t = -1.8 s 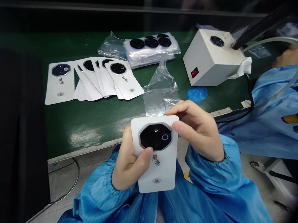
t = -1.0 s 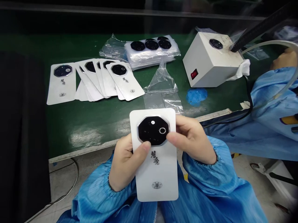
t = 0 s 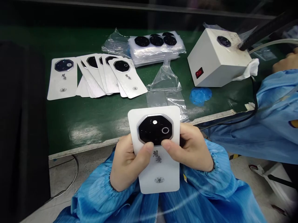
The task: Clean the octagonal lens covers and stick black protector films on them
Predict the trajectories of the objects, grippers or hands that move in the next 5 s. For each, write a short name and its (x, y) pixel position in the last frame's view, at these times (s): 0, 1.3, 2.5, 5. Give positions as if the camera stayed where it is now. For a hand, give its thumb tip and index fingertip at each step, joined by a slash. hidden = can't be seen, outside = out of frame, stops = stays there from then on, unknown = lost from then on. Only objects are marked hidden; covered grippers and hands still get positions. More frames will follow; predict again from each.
white phone back cover: (157, 152) (157, 154) (156, 153) (211, 165)
left hand: (149, 143)/(156, 145) (152, 130)/(154, 135) (147, 133)/(147, 149) (228, 157)/(211, 123)
right hand: (161, 142)/(166, 148) (157, 130)/(162, 139) (166, 122)/(167, 135) (221, 146)/(227, 132)

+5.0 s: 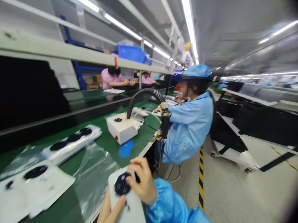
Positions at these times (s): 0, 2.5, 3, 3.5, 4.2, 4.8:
clear sheet of black octagonal lens covers: (74, 139) (74, 139) (74, 139) (74, 139) (75, 139) (91, 188)

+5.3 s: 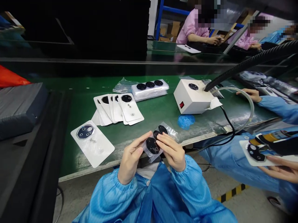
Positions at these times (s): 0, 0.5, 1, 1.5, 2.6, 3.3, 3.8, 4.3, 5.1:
clear sheet of black octagonal lens covers: (157, 139) (157, 139) (156, 139) (152, 135) (158, 139) stops
left hand: (142, 146)/(150, 134) (142, 147)/(149, 135) (142, 146)/(145, 136) (151, 156)/(155, 150) (144, 168)/(147, 172) (146, 167)/(146, 172) (145, 167)/(144, 173) (144, 167)/(145, 173) (146, 172)/(149, 173)
right hand: (163, 149)/(157, 143) (163, 149)/(157, 143) (160, 151)/(154, 144) (153, 160)/(154, 147) (150, 171)/(151, 168) (148, 171)/(148, 171) (147, 171)/(148, 170) (150, 169)/(149, 170) (146, 172)/(150, 170)

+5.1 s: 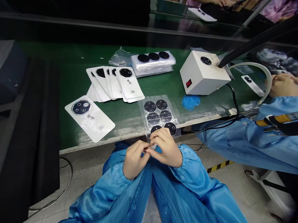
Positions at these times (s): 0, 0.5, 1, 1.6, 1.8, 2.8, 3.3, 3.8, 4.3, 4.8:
clear sheet of black octagonal lens covers: (159, 118) (158, 118) (159, 118) (162, 115) (162, 114) (157, 107) stops
black octagonal lens cover: (170, 129) (170, 128) (170, 128) hidden hidden (163, 120) stops
left hand: (148, 148)/(151, 149) (148, 145)/(148, 150) (151, 146)/(154, 149) (146, 140)/(147, 143) (142, 139)/(142, 141) (155, 140)/(161, 126) (155, 140)/(163, 129) (154, 139)/(163, 129) (154, 139)/(164, 128) (157, 139)/(164, 128)
right hand: (148, 148)/(152, 146) (155, 139)/(155, 142) (152, 143)/(155, 144) (158, 126)/(159, 129) (157, 122)/(157, 124) (160, 101)/(161, 102) (162, 118)/(165, 119) (160, 78)/(162, 80) (162, 64)/(161, 67) (166, 67)/(165, 62)

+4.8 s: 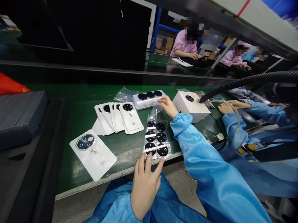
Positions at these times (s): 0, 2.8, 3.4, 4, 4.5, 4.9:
white phone back cover: (93, 154) hidden (158, 197) (149, 189) (138, 185) (147, 189)
blue octagonal protective film: (86, 142) (163, 180) (160, 178) (154, 184) (182, 132) (184, 130)
right hand: (161, 103)/(159, 100) (169, 168)/(169, 171) (168, 169)/(165, 172) (161, 196)/(159, 199) (187, 132)/(187, 130) (170, 144)/(170, 142)

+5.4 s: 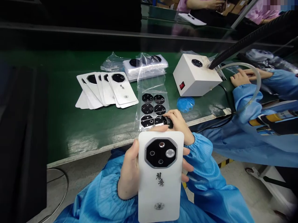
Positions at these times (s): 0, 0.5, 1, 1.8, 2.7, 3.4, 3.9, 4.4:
white phone back cover: (160, 177) (217, 155) (247, 151) (185, 173) (155, 171) (148, 174) (145, 168) (142, 163)
left hand: (142, 131)/(166, 123) (219, 123)/(231, 128) (257, 121)/(271, 134) (165, 128)/(190, 120) (137, 129)/(162, 114) (130, 132)/(160, 115) (127, 131)/(153, 118) (120, 127)/(141, 112)
right hand: (161, 126)/(162, 117) (156, 127)/(161, 117) (154, 127)/(161, 117) (162, 124)/(161, 118) (162, 125)/(162, 117) (165, 123)/(162, 118) (164, 123)/(161, 117) (164, 128)/(161, 116)

